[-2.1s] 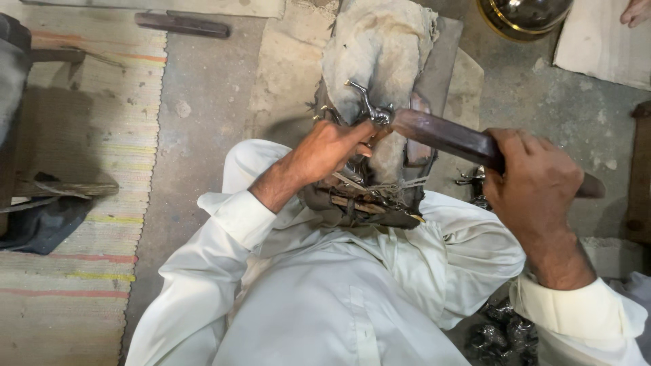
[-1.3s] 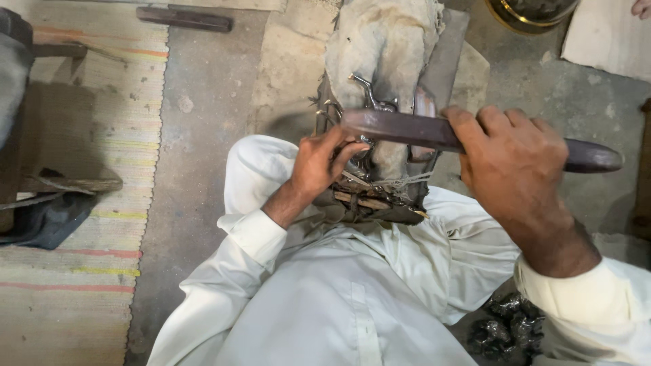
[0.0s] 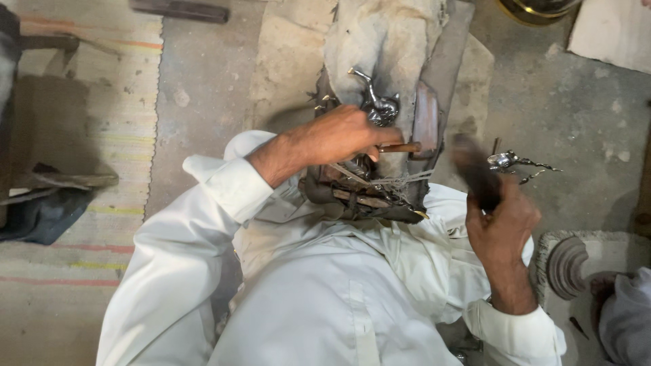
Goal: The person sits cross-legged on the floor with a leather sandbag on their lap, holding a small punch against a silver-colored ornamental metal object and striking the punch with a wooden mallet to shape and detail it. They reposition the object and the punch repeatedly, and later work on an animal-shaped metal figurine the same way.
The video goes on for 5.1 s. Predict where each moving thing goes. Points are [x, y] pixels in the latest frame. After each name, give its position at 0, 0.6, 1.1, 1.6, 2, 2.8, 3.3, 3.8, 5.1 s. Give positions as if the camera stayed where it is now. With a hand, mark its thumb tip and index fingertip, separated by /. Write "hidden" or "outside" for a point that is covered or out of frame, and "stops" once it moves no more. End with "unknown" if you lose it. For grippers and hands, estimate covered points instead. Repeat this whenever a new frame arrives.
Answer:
dark wooden mallet: [484, 187] [508, 183] [477, 160] [494, 110] [489, 109] [504, 88] [522, 114] [479, 175] [494, 88]
small brown punch: [394, 148] [393, 144] [380, 137] [346, 123] [336, 128] [351, 119] [392, 124] [403, 140] [375, 112]
left hand: [367, 144]/[392, 141] [362, 140]/[391, 135] [360, 143]/[383, 129] [359, 139]/[351, 120] [354, 140]/[340, 130] [364, 134]/[357, 111] [382, 141]/[390, 116] [378, 139]/[398, 132] [372, 134]/[372, 111]
right hand: [472, 195]/[489, 180] [480, 182]/[504, 173] [481, 171]/[486, 148] [476, 123]/[465, 88] [469, 116]/[448, 90] [491, 100]/[471, 71] [507, 135]/[526, 112] [472, 189]/[485, 171] [489, 113]/[502, 84]

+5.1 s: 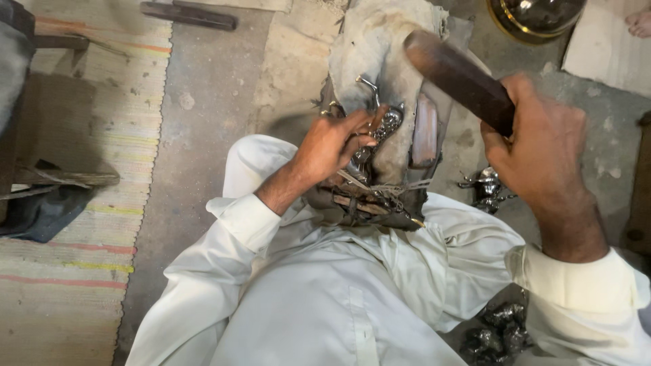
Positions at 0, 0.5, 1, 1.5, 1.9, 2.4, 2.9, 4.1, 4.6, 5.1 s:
dark wooden mallet: [490, 102] [481, 131] [551, 160] [486, 165] [486, 129] [454, 126] [459, 109] [485, 138] [500, 123] [478, 115]
small brown punch: [375, 121] [361, 117] [396, 140] [362, 119] [354, 124] [333, 128] [332, 137] [374, 130] [357, 130] [337, 124]
left hand: [372, 142]/[372, 120] [371, 136]/[371, 113] [384, 153]/[393, 137] [365, 141]/[365, 115] [362, 140]/[358, 117] [354, 141]/[341, 126] [359, 144]/[347, 136] [364, 147]/[375, 126] [357, 142]/[358, 122] [357, 141]/[346, 130]
right hand: [485, 125]/[498, 98] [480, 151]/[483, 123] [507, 160]/[530, 157] [479, 176]/[488, 158] [479, 139]/[474, 114] [437, 160]/[437, 133] [443, 129]/[433, 94] [479, 151]/[488, 129] [480, 132]/[474, 109] [468, 133]/[467, 102]

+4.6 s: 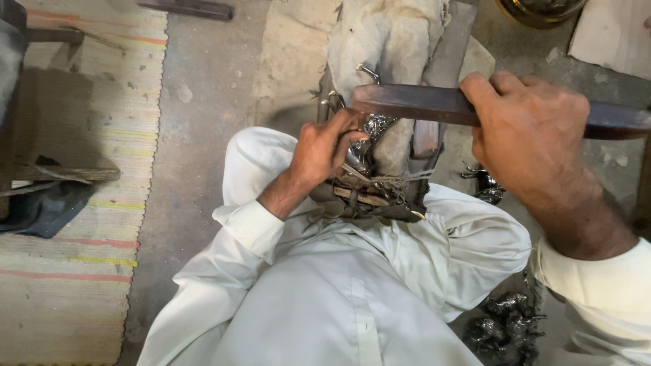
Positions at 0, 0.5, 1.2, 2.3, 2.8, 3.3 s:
dark wooden mallet: [503, 111] [481, 104] [517, 112] [503, 135] [510, 170] [479, 194]
small brown punch: [357, 121] [337, 115] [363, 124] [392, 124] [400, 142] [399, 144]
left hand: [357, 133]/[358, 112] [358, 132]/[347, 121] [365, 137]/[361, 125] [371, 139]/[392, 119] [376, 143]/[402, 134] [370, 147]/[406, 136]
right hand: [483, 121]/[477, 97] [471, 122]/[470, 90] [491, 117]/[475, 94] [493, 150]/[508, 134] [491, 171]/[512, 158] [465, 194]/[483, 180]

